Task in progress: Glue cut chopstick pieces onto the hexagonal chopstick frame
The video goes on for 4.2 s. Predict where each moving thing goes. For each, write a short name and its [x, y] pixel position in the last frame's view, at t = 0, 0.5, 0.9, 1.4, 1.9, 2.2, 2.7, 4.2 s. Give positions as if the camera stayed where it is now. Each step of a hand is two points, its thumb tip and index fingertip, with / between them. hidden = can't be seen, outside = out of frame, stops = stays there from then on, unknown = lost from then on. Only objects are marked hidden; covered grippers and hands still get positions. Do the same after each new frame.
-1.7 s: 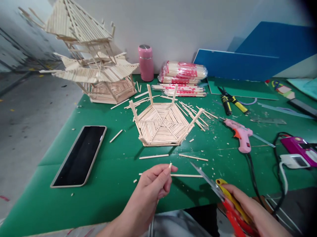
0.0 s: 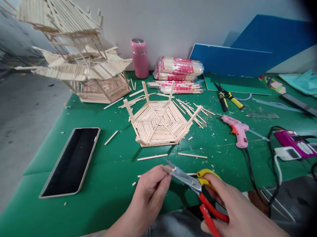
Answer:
scissors with red and yellow handles: [199, 188] [200, 192] [199, 191] [198, 192] [199, 196] [200, 196] [199, 194] [221, 163]
short wooden chopstick piece: [173, 171] [174, 174] [173, 173] [172, 173] [173, 178] [174, 178] [176, 177] [162, 167]
left hand: [171, 177]/[172, 191] [175, 180]/[173, 199] [172, 181]/[171, 198] [172, 180]/[174, 194] [170, 186]/[178, 194] [169, 186]/[177, 192] [171, 186]/[177, 196] [163, 167]/[171, 172]
right hand: [206, 219]/[200, 186] [207, 215]/[199, 195] [206, 217]/[199, 196] [203, 216]/[197, 192] [204, 222]/[195, 194] [203, 223]/[197, 194] [204, 215]/[196, 187] [221, 173]/[223, 163]

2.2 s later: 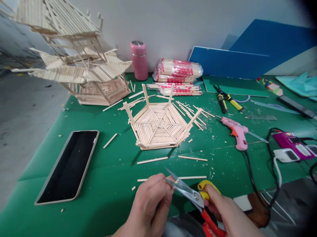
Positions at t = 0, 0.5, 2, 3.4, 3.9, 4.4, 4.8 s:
scissors with red and yellow handles: [201, 201] [200, 199] [222, 166] [222, 157] stops
short wooden chopstick piece: [175, 183] [177, 181] [163, 171] [172, 198] [174, 196] [172, 195] [147, 200]
short wooden chopstick piece: [193, 158] [193, 158] [193, 158] [180, 191] [175, 190] [174, 190] [150, 197]
left hand: [171, 191]/[179, 198] [173, 191]/[179, 202] [164, 171]/[172, 176] [173, 173]/[175, 180] [175, 172]/[176, 178] [173, 171]/[173, 175] [146, 175]/[149, 176]
right hand: [205, 228]/[198, 198] [206, 221]/[197, 192] [222, 176]/[223, 165] [174, 186]/[178, 185] [170, 186]/[176, 186] [167, 186]/[175, 184] [179, 165]/[175, 162]

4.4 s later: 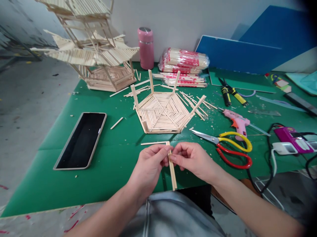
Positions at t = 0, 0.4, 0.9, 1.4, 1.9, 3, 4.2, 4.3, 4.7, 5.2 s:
short wooden chopstick piece: [171, 167] [148, 170] [135, 171] [138, 168] [143, 165] [146, 162] [152, 159] [146, 159] [108, 162] [129, 150]
short wooden chopstick piece: [173, 165] [150, 168] [135, 169] [138, 167] [142, 164] [146, 161] [153, 155] [165, 146] [190, 148] [188, 146]
short pale chopstick piece: [154, 143] [154, 143] [155, 140] [157, 143] [154, 159] [153, 158] [169, 140] stops
left hand: [173, 147]/[173, 151] [149, 149]/[151, 151] [133, 150]/[136, 151] [137, 148]/[139, 151] [143, 145]/[143, 150] [148, 143]/[147, 149] [149, 143]/[149, 144] [142, 144]/[143, 144] [99, 143]/[105, 145] [130, 153]/[134, 148]
right hand: [167, 159]/[174, 160] [178, 146]/[175, 144] [164, 143]/[161, 143] [162, 141]/[164, 143] [150, 163]/[151, 164] [148, 162]/[151, 163] [157, 166]/[160, 175] [172, 157]/[172, 164] [198, 150]/[195, 151] [201, 148]/[198, 145]

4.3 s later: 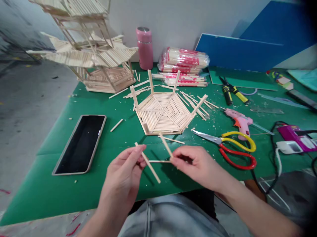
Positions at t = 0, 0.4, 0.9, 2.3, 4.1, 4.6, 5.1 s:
short wooden chopstick piece: [148, 163] [108, 166] [130, 154] [138, 177] [173, 152] [182, 150] [176, 103]
short wooden chopstick piece: [167, 148] [192, 150] [190, 148] hidden [190, 147] stops
left hand: [143, 147]/[144, 147] [99, 147]/[105, 149] [132, 156]/[135, 151] [137, 182]/[142, 168] [166, 148]/[166, 146] [174, 146]/[177, 145] [147, 148]/[148, 141]
right hand: [174, 160]/[175, 167] [201, 151]/[198, 152] [205, 149]/[201, 146] [178, 149]/[172, 147] [234, 133]/[232, 129] [204, 148]/[197, 145] [185, 111]/[183, 116]

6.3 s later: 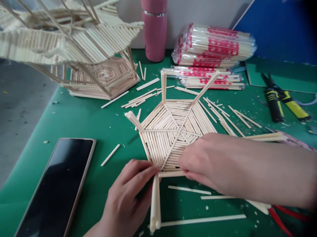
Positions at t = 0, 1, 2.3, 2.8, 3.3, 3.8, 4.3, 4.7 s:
scissors with red and yellow handles: [272, 207] [272, 207] [272, 207] [272, 207] [272, 207] [272, 207] [289, 205] outside
short wooden chopstick piece: [173, 173] [175, 173] [174, 173] [173, 173] hidden outside outside outside

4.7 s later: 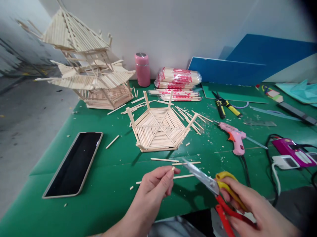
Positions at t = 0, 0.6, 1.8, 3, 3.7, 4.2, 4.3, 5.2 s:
scissors with red and yellow handles: [218, 188] [197, 190] [195, 195] [194, 194] [193, 194] stops
short wooden chopstick piece: [172, 170] [170, 176] [169, 179] [169, 179] [167, 179] [167, 180] [167, 181] [167, 183]
left hand: [177, 171]/[181, 175] [170, 182]/[175, 190] [166, 187]/[171, 197] [165, 187]/[179, 180] [163, 187]/[171, 191] [164, 189]/[176, 185] [163, 189]/[175, 186] [163, 188]/[173, 188]
right hand: [230, 207]/[219, 182] [202, 218]/[200, 192] [200, 214]/[196, 198] [196, 217]/[193, 187] [197, 211]/[192, 192] [196, 217]/[190, 198] [197, 219]/[189, 196] [193, 216]/[193, 194]

